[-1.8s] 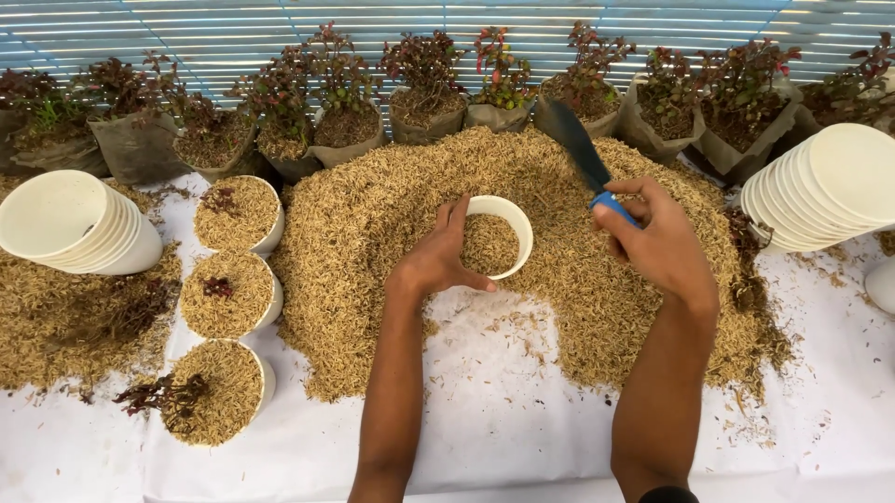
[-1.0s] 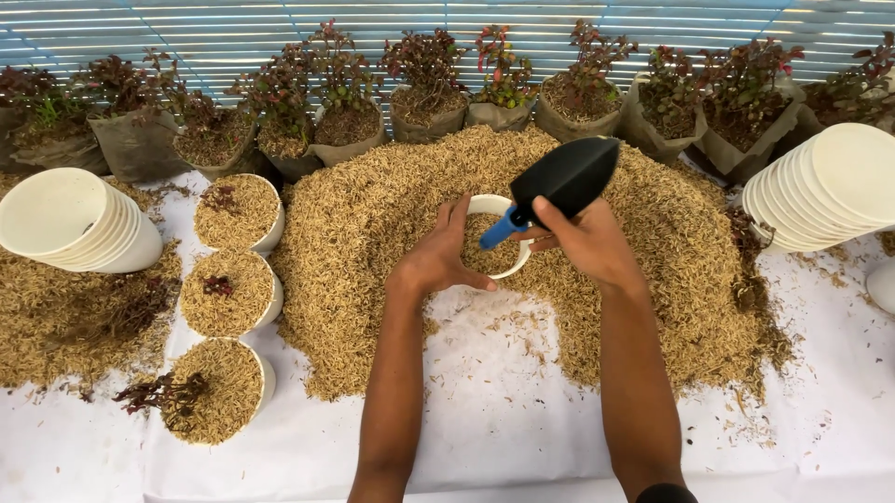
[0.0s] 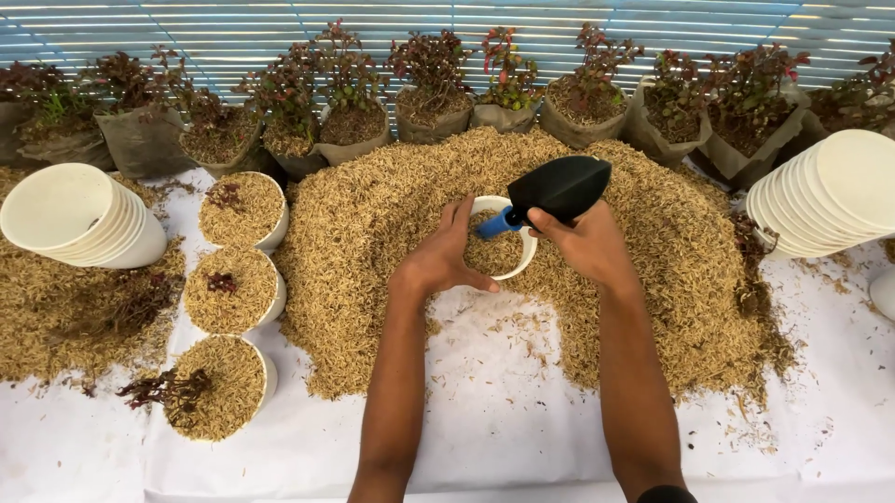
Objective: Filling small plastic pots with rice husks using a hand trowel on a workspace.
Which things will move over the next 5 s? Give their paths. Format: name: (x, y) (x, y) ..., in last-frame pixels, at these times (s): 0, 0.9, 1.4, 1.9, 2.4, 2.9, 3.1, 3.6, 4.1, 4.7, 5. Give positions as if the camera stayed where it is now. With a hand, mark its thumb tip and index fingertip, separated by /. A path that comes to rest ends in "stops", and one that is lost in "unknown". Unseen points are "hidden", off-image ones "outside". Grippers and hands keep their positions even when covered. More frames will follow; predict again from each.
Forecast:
black hand trowel with blue handle: (547, 196) (551, 186) (531, 207) (561, 203) (527, 212) (523, 209) (539, 206) (563, 196) (558, 191) (542, 210) (542, 206)
right hand: (527, 212)/(528, 206) (533, 197)/(530, 208) (512, 213)/(506, 217) (550, 216)/(574, 258) (512, 215)/(523, 246) (524, 219)/(517, 230) (538, 214)/(538, 235) (556, 202)/(558, 235) (549, 196)/(555, 236) (545, 220)/(540, 242) (542, 217)/(542, 240)

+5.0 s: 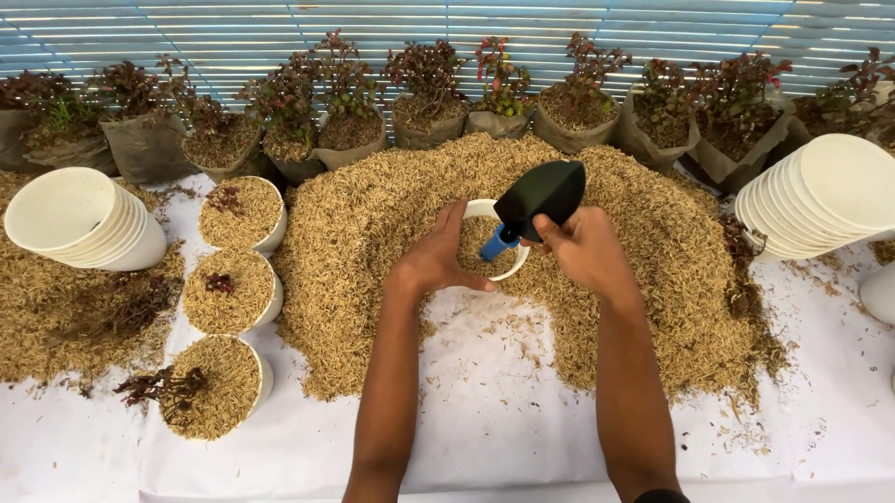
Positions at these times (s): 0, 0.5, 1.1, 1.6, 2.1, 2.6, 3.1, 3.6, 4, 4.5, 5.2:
right hand: (533, 218)/(533, 241) (536, 209)/(531, 232) (536, 219)/(532, 236) (513, 218)/(510, 229) (540, 213)/(538, 239) (544, 220)/(541, 247) (541, 218)/(541, 248) (541, 215)/(544, 244) (537, 226)/(532, 240) (542, 217)/(538, 234) (539, 229)/(533, 250)

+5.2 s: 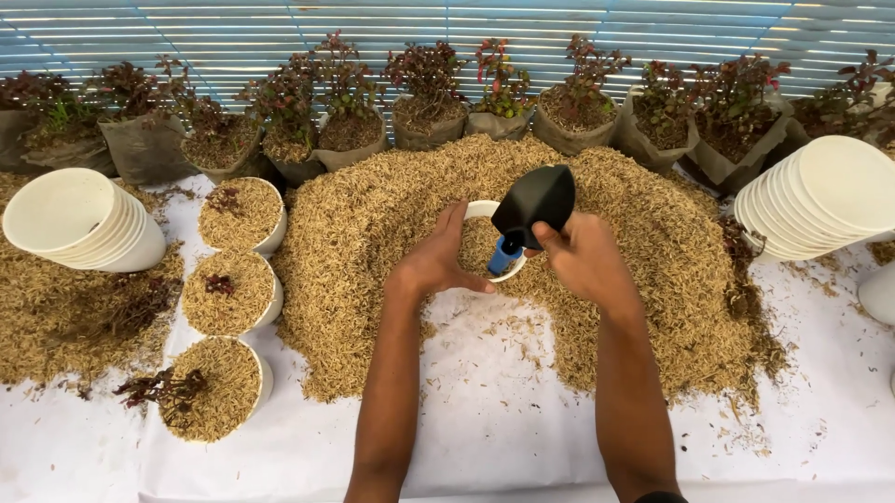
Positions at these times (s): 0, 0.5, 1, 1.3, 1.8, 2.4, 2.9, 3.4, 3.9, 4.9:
black hand trowel with blue handle: (530, 215) (541, 204) (524, 210) (521, 212) (525, 200) (518, 209) (536, 200) (540, 199) (535, 206) (588, 182)
right hand: (539, 230)/(534, 251) (551, 221)/(544, 240) (530, 227)/(522, 243) (526, 226)/(519, 244) (526, 215)/(515, 223) (518, 220)/(506, 230) (541, 215)/(531, 228) (542, 213)/(532, 225) (539, 219)/(529, 234) (590, 197)/(579, 171)

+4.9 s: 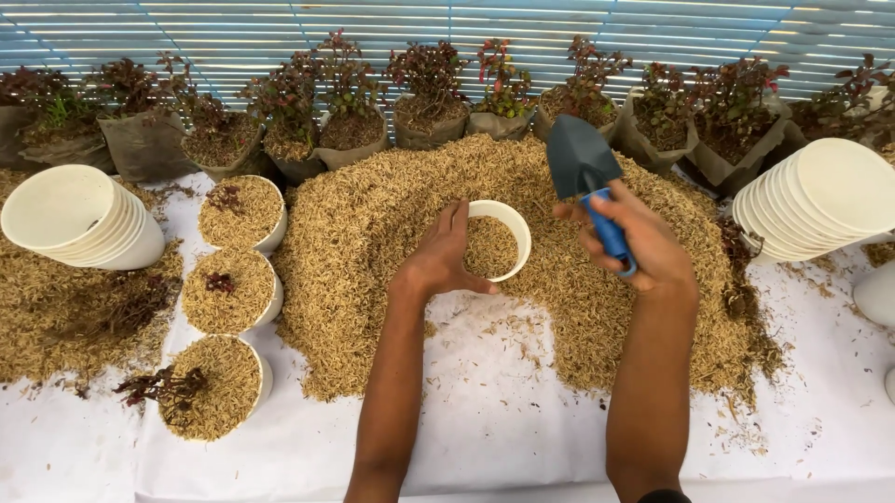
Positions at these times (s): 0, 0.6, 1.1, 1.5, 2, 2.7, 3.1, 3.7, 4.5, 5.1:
black hand trowel with blue handle: (589, 183) (583, 251) (563, 231) (562, 225) (553, 225) (561, 233) (562, 227) (548, 217) (578, 169) (535, 200)
right hand: (592, 198)/(580, 172) (593, 279)/(584, 264) (577, 249)/(567, 234) (586, 251)/(575, 232) (594, 260)/(577, 235) (584, 264)/(574, 243) (586, 248)/(572, 232) (589, 254)/(568, 228) (530, 219)/(538, 194) (513, 211)/(514, 202)

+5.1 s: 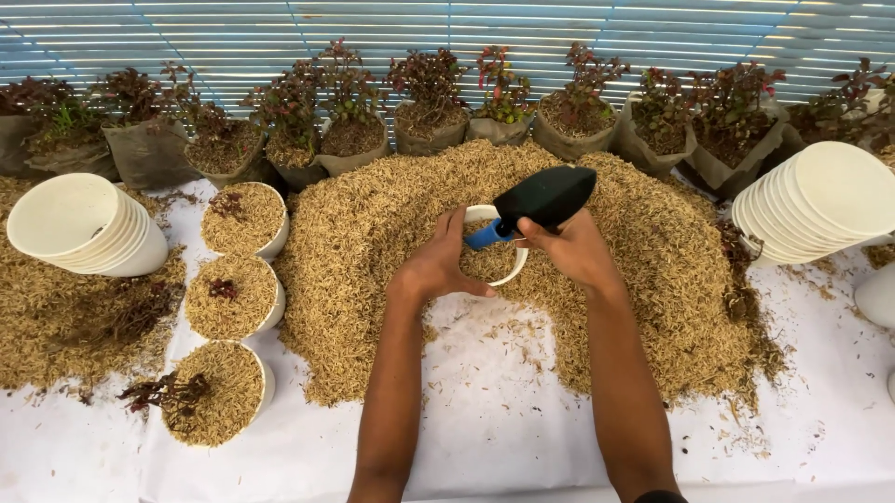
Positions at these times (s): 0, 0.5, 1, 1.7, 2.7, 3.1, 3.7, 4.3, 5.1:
black hand trowel with blue handle: (534, 204) (545, 197) (547, 192) (529, 200) (545, 202) (541, 202) (540, 196) (534, 197) (520, 209)
right hand: (512, 215)/(513, 206) (530, 214)/(528, 210) (529, 203)/(523, 205) (506, 209)/(503, 215) (535, 220)/(537, 243) (524, 213)/(518, 231) (536, 217)/(531, 229) (527, 217)/(519, 222) (516, 226)/(509, 226)

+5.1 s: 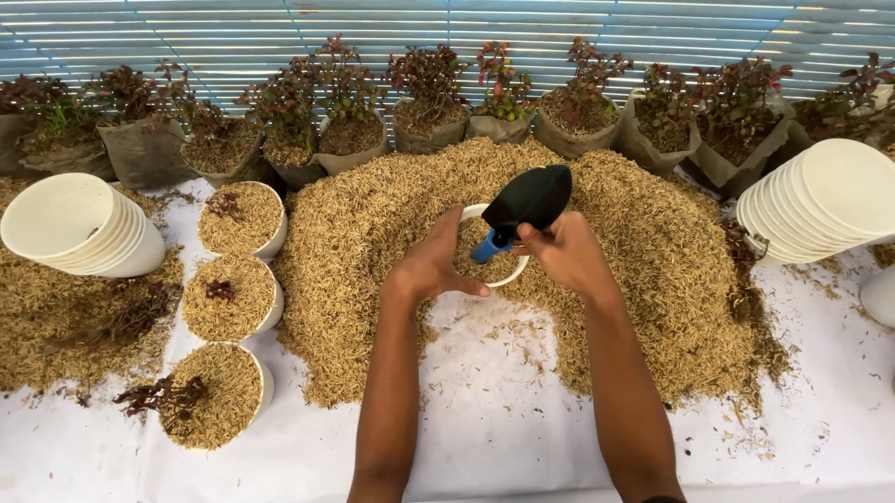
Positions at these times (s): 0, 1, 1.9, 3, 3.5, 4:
black hand trowel with blue handle: (522, 210) (515, 214) (562, 186) (584, 233) (557, 251) (545, 250)
right hand: (517, 227)/(510, 226) (509, 230)/(502, 228) (557, 194)/(543, 201) (579, 252)/(570, 220) (568, 291)/(562, 278) (547, 279)/(548, 266)

